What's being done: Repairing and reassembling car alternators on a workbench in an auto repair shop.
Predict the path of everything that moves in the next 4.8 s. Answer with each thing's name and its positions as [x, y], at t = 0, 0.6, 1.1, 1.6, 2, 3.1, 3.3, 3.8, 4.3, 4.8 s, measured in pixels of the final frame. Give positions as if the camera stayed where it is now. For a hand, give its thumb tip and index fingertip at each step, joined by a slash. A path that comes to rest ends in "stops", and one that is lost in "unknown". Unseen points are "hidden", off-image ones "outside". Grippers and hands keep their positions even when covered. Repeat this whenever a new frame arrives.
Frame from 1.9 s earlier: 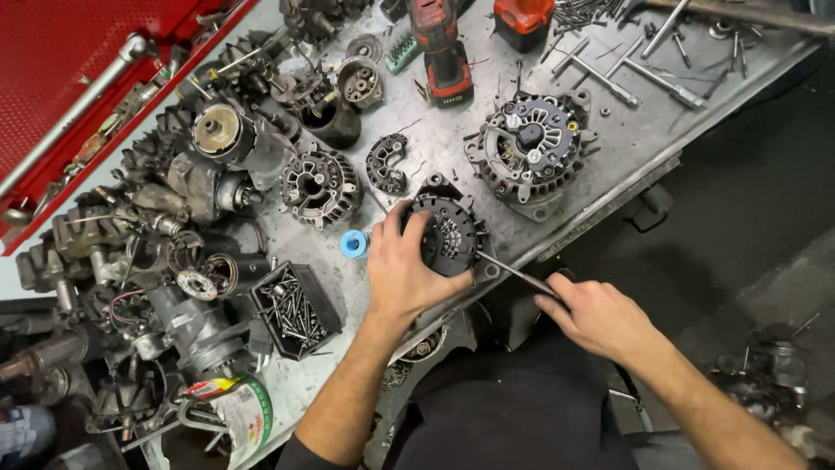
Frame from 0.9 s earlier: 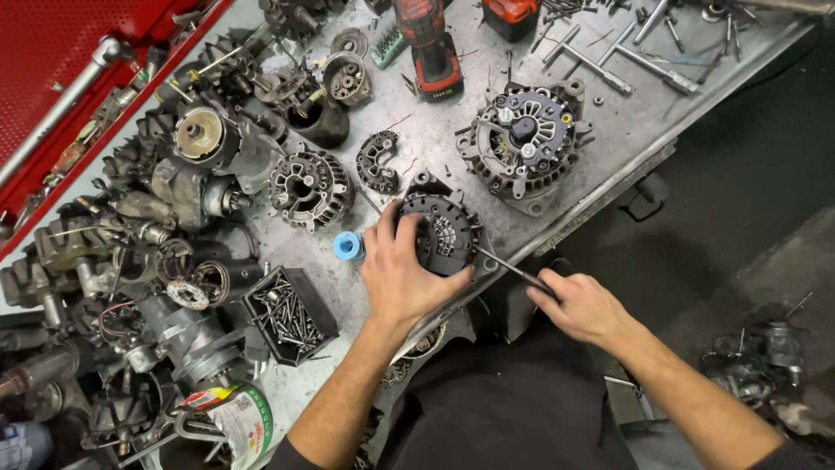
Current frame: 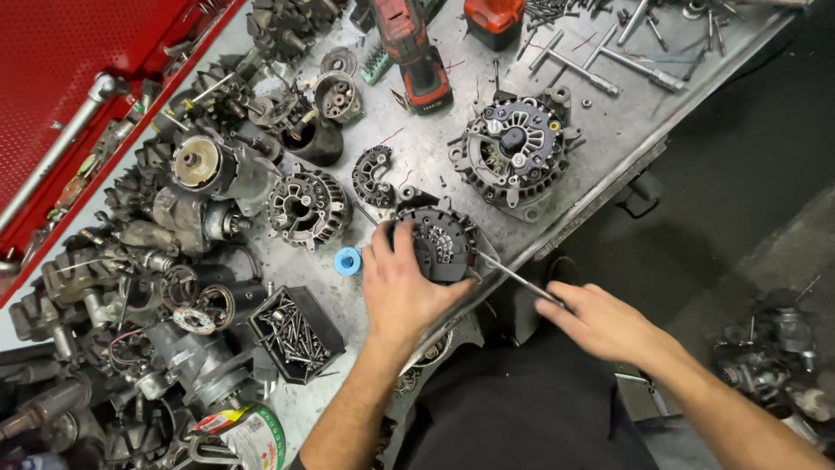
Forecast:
screwdriver with reddish-brown handle: [531, 286] [518, 278] [627, 174] [576, 85] [605, 109] stops
screwdriver with black and red handle: hidden hidden hidden outside outside [644, 184] [640, 236] [589, 304] stops
alternator with black regulator: [438, 242] [434, 239] [446, 254] [451, 263] [445, 272] [462, 275] [467, 267] [454, 264] stops
round black plastic alternator cover: [437, 245] [428, 238] [442, 255] [448, 264] [442, 276] [461, 276] [467, 268] [451, 268] stops
left hand: [464, 282]/[408, 220] [460, 272]/[420, 208] [461, 284]/[428, 220] [459, 289]/[427, 222] [457, 287]/[427, 218] [485, 278]/[432, 223] [482, 276]/[429, 226] [471, 293]/[428, 239] [468, 297]/[437, 245] [471, 295]/[436, 247]
right hand: [538, 307]/[552, 310] [520, 297]/[530, 296] [622, 212]/[628, 210] [592, 112]/[607, 86] outside unknown

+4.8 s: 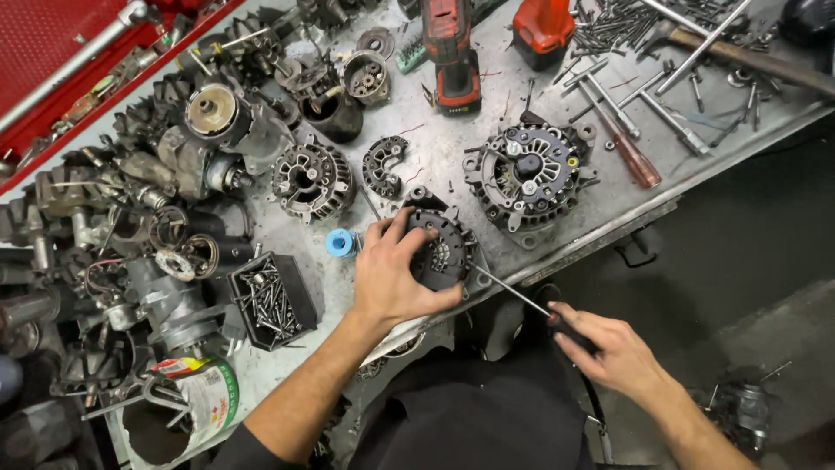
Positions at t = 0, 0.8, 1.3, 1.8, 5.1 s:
screwdriver with black and red handle: [557, 321] [769, 222] hidden hidden hidden
alternator with black regulator: [438, 248] [472, 242] stops
round black plastic alternator cover: [437, 253] [470, 243] stops
orange-handled needle-nose pliers: [367, 275] [367, 275] [384, 285] [369, 284] hidden
left hand: [453, 290]/[431, 236] [374, 227]/[360, 211] [428, 304]/[412, 298] [384, 297]/[366, 292] outside
right hand: [556, 341]/[551, 303] [746, 236]/[754, 229] unknown

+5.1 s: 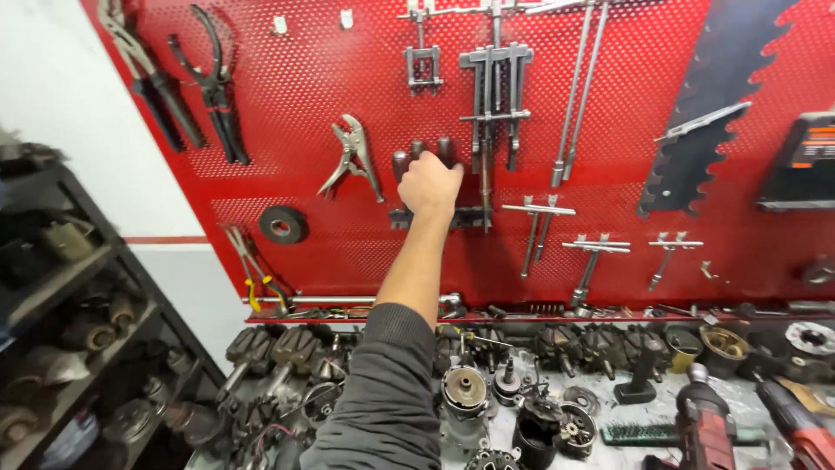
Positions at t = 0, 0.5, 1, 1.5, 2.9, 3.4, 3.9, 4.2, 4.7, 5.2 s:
flat screwdriver with worn brown handle: [445, 154] [437, 146] [602, 394] outside outside outside outside outside outside outside
round black plastic alternator cover: outside outside outside outside outside outside [574, 465] outside stops
left hand: [459, 166]/[432, 170] [448, 143]/[430, 142] [569, 413]/[596, 404] outside outside outside/[612, 460] outside/[598, 453] outside/[588, 453] outside outside

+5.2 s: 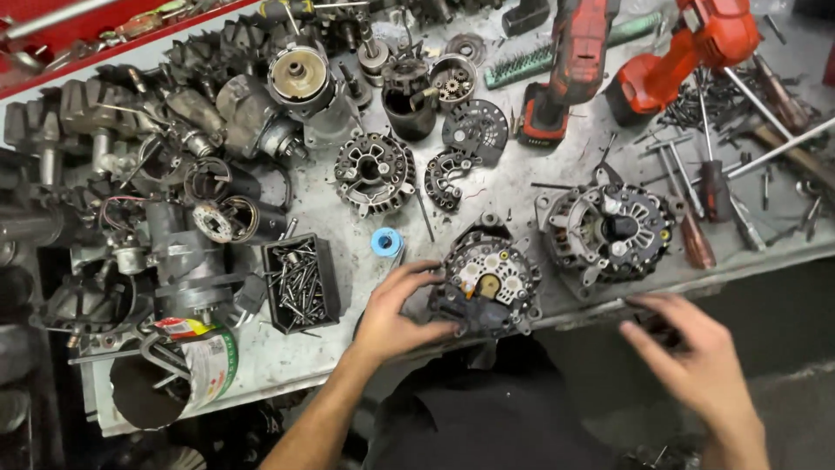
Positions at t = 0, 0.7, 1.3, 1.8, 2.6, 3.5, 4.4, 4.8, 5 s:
screwdriver with reddish-brown handle: [689, 226] [689, 226] [712, 232] [640, 322] [597, 299] [581, 259] [567, 234] [535, 228] [544, 237]
alternator with black regulator: [488, 281] [480, 300] [475, 289] [482, 294] [488, 293] [485, 287] [478, 282] [476, 280] [472, 272]
left hand: [452, 331]/[440, 280] [451, 328]/[441, 285] [459, 338]/[447, 268] [483, 349]/[492, 261] [492, 349]/[499, 270] [495, 342]/[493, 268] [507, 330]/[484, 261] [514, 328]/[484, 246] [515, 319]/[483, 247]
right hand: [632, 328]/[643, 297] [673, 305]/[704, 290] [723, 263]/[752, 262] [801, 334]/[718, 338] [716, 287]/[662, 304] [611, 262]/[575, 280] [573, 237]/[582, 267] [566, 223]/[531, 205] [578, 245]/[577, 225]

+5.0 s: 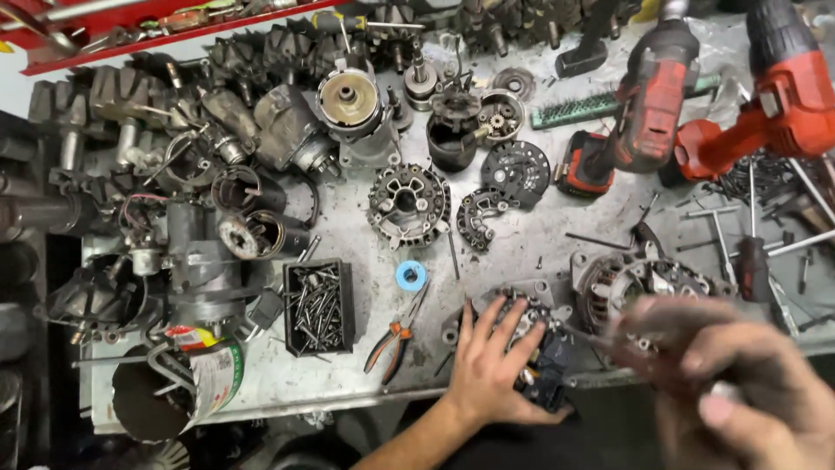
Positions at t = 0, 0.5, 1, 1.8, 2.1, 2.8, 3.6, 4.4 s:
screwdriver with reddish-brown handle: [639, 355] hidden hidden [628, 384] [646, 403] [651, 349] [657, 349] [690, 374]
alternator with black regulator: [522, 347] [523, 312] [525, 315] [526, 462] outside outside outside [536, 468]
left hand: [565, 407]/[538, 323] [541, 351]/[549, 329] [583, 389]/[542, 313] [581, 379]/[581, 349] [586, 377]/[589, 344] [585, 365]/[589, 341] [588, 378]/[598, 344] [548, 370]/[563, 348]

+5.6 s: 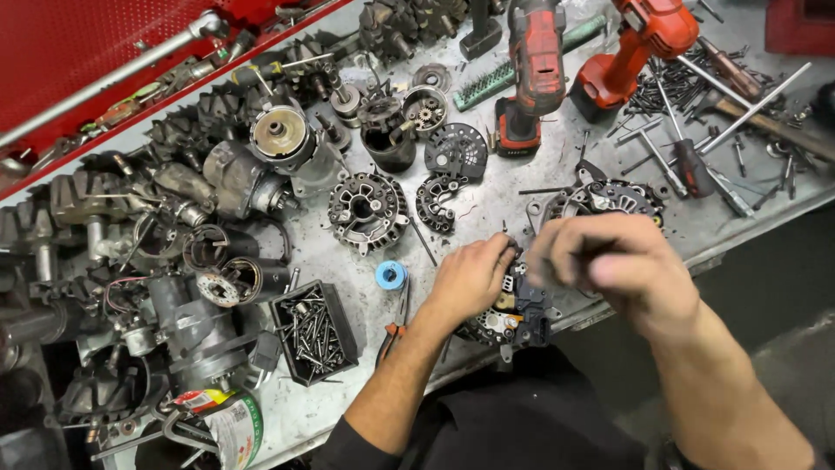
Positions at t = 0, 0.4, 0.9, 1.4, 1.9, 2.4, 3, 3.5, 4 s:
screwdriver with reddish-brown handle: [587, 265] [566, 278] [584, 258] [578, 259] [571, 259] [564, 259] hidden hidden [551, 244]
alternator with black regulator: [506, 303] [499, 289] [501, 304] [515, 330] [515, 330] [510, 339] [514, 331] stops
left hand: [512, 254]/[505, 249] [512, 252]/[506, 247] [456, 222]/[465, 230] [453, 230]/[471, 219] [482, 232]/[496, 211] [532, 279]/[534, 243] [500, 205]/[514, 197] [529, 248]/[542, 213] [547, 274]/[547, 242]
right hand: [617, 255]/[583, 279] [561, 271]/[577, 289] [631, 307]/[589, 245] [610, 271]/[573, 242] [555, 240]/[565, 186] [568, 281]/[575, 230] [566, 257]/[630, 227] [586, 291]/[589, 249] [543, 286]/[553, 199]

